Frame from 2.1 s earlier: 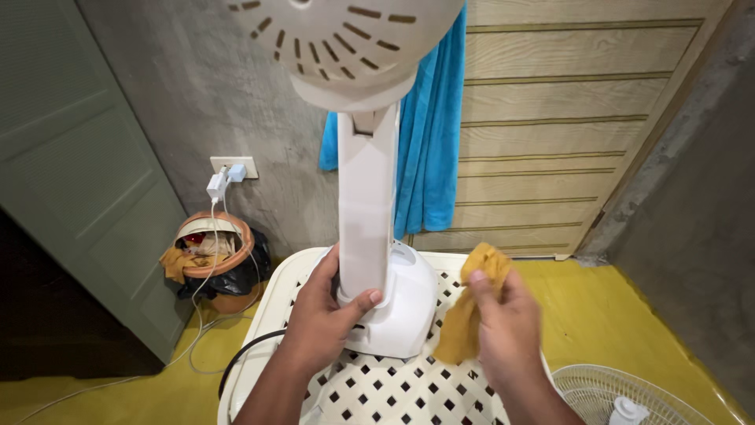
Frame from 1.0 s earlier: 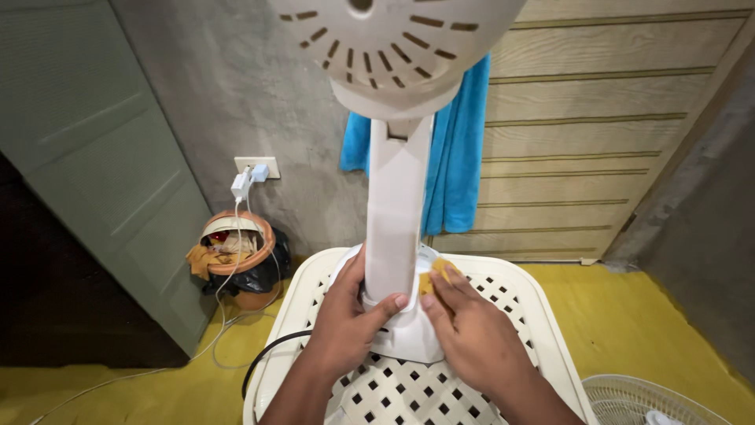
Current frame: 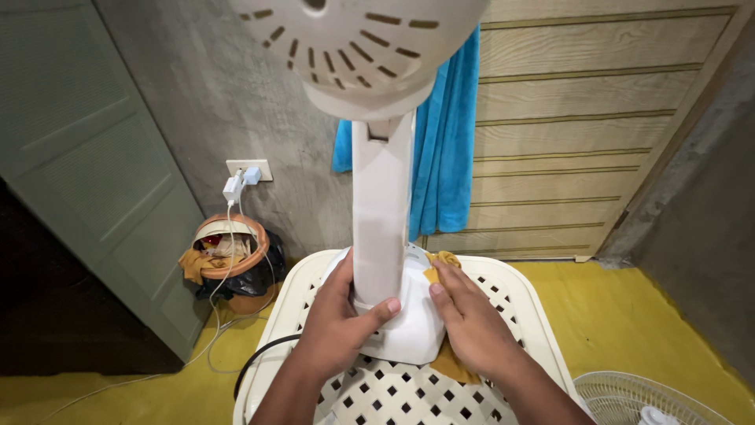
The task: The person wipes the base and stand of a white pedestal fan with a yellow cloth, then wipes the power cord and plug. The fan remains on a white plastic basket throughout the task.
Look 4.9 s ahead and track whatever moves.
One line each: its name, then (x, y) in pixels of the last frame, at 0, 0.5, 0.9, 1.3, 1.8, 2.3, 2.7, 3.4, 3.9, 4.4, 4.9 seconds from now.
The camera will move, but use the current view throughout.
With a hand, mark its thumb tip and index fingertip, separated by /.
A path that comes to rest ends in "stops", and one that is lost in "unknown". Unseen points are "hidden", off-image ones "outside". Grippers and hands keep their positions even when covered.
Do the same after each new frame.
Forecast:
yellow cloth: (445, 307) (427, 278) (422, 277) (427, 278) (484, 331) (441, 297) (433, 327) (454, 331) (390, 351) (380, 360) (400, 381)
right hand: (436, 284)/(436, 257) (437, 293)/(432, 260) (427, 303)/(427, 269) (432, 307)/(428, 271) (508, 322)/(489, 283) (453, 335)/(450, 279) (437, 327)/(448, 312) (461, 320)/(469, 304) (408, 380)/(395, 338) (388, 394)/(389, 346) (419, 406)/(409, 378)

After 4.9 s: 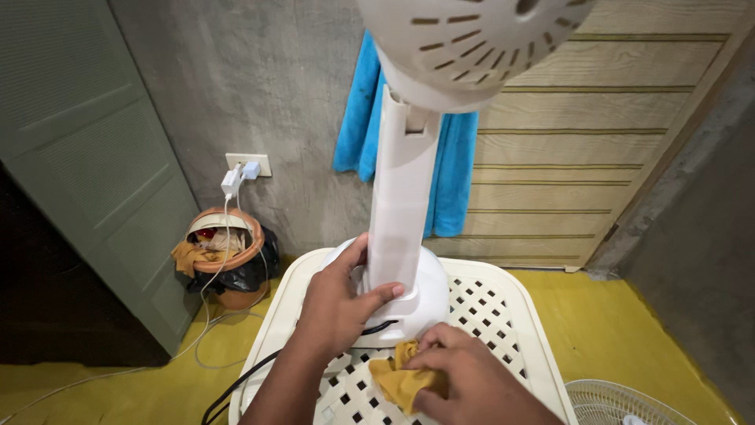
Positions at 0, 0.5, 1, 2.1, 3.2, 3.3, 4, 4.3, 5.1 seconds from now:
yellow cloth: (405, 378) (412, 356) (388, 350) (443, 288) (462, 326) (464, 328) (434, 316) (420, 304) (274, 254)
black power cord: (249, 373) (249, 373) (249, 373) (249, 373) (249, 373) (331, 341) (400, 386) (388, 389) (383, 363)
left hand: (402, 291)/(375, 236) (400, 293)/(379, 241) (361, 269)/(375, 247) (386, 291)/(373, 247) (326, 325)/(325, 288) (325, 305)/(329, 286) (388, 399)/(384, 386) (387, 353)/(380, 325) (274, 259)/(268, 249)
right hand: (423, 402)/(413, 375) (421, 366)/(419, 334) (395, 367)/(395, 348) (412, 357)/(438, 301) (478, 324)/(471, 312) (478, 311)/(465, 298) (440, 324)/(428, 314) (448, 311)/(426, 290) (364, 387)/(367, 385)

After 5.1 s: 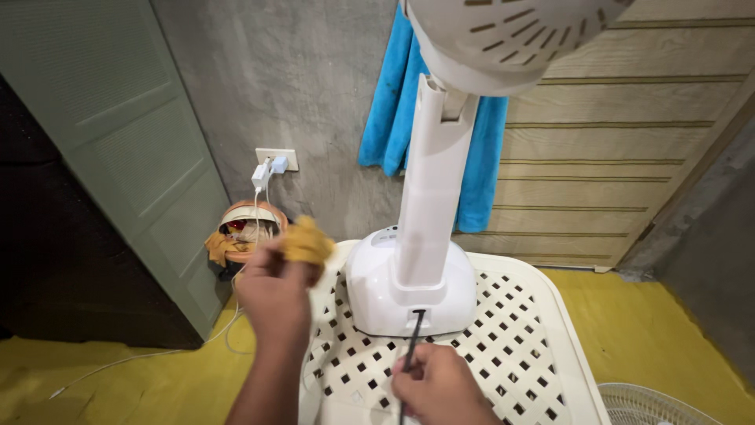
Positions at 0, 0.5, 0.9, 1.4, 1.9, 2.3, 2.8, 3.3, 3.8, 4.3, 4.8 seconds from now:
yellow cloth: (304, 244) (372, 289) (383, 304) (379, 326) (383, 338) (383, 353) (386, 356) (385, 349) (387, 351) (391, 350) (316, 311)
black power cord: (409, 354) (444, 348) (458, 352) stops
left hand: (304, 249)/(298, 240) (393, 311)/(378, 293) (401, 334)/(389, 300) (393, 335)/(370, 256) (394, 343)/(379, 251) (388, 332)/(375, 260) (389, 346)/(383, 254) (400, 335)/(383, 249) (400, 333)/(381, 253) (403, 331)/(385, 252) (413, 322)/(379, 253)
right hand: (389, 378)/(392, 376) (445, 366)/(451, 273) (459, 364)/(446, 275) (463, 364)/(446, 277) (466, 363)/(448, 280) (466, 364)/(446, 283) (465, 363)/(447, 281) stops

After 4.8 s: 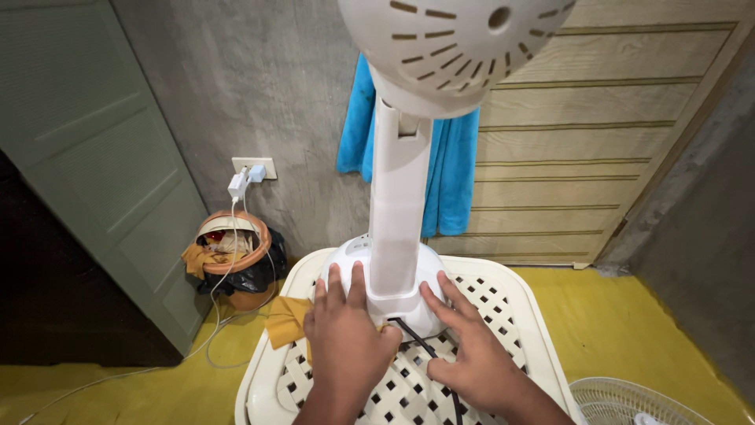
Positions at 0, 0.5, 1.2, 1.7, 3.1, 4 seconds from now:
yellow cloth: (290, 321) (338, 330) (364, 343) (359, 346) (300, 326) (373, 358)
left hand: (388, 328)/(354, 260) (377, 327)/(351, 270) (368, 321)/(349, 273) (358, 318)/(344, 276) (414, 297)/(362, 252) (379, 337)/(343, 257)

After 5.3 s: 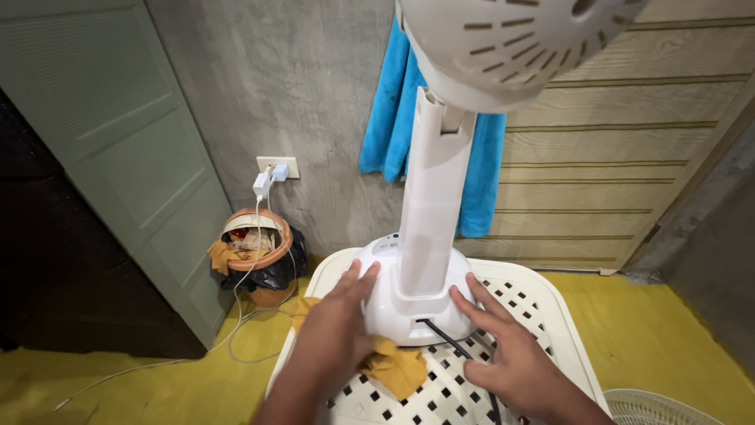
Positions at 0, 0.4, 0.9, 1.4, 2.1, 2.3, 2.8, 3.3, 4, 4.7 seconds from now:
yellow cloth: (389, 364) (358, 345) (325, 325) (325, 323) (327, 322) (328, 325) (324, 322) (320, 324) (326, 323) (358, 339)
black power cord: (466, 354) (467, 345) (471, 343) stops
left hand: (375, 344)/(373, 264) (411, 341)/(375, 261) (419, 332)/(384, 256) (435, 329)/(384, 252) (434, 323)/(385, 255) (435, 328)/(385, 255) (427, 330)/(381, 258) (422, 329)/(383, 259) (436, 329)/(387, 255) (318, 283)/(315, 277)
right hand: (471, 369)/(449, 287) (472, 353)/(452, 285) stops

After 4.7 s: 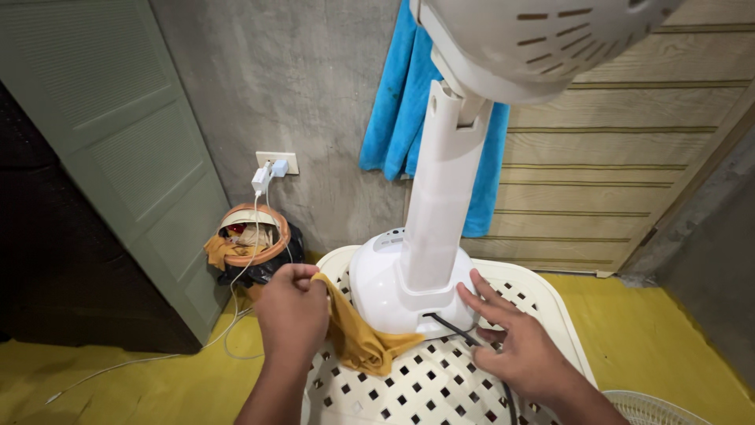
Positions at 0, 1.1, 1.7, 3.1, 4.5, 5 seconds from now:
white pedestal fan: (446, 172) (443, 174) (455, 171) (459, 161) (449, 189) (454, 185)
yellow cloth: (357, 336) (368, 356) (372, 345) (320, 310) (339, 306) (336, 305)
black power cord: (474, 342) (471, 347) (454, 363) (454, 363) (476, 359) (473, 347)
left hand: (318, 279)/(315, 274) (366, 331)/(365, 272) (335, 306)/(333, 303) (396, 322)/(404, 295) (374, 321)/(397, 298) (394, 312)/(379, 265)
right hand: (478, 352)/(454, 284) (474, 357)/(458, 288) (397, 234)/(450, 197) (421, 245)/(427, 221) (464, 363)/(470, 294) (466, 359)/(472, 300)

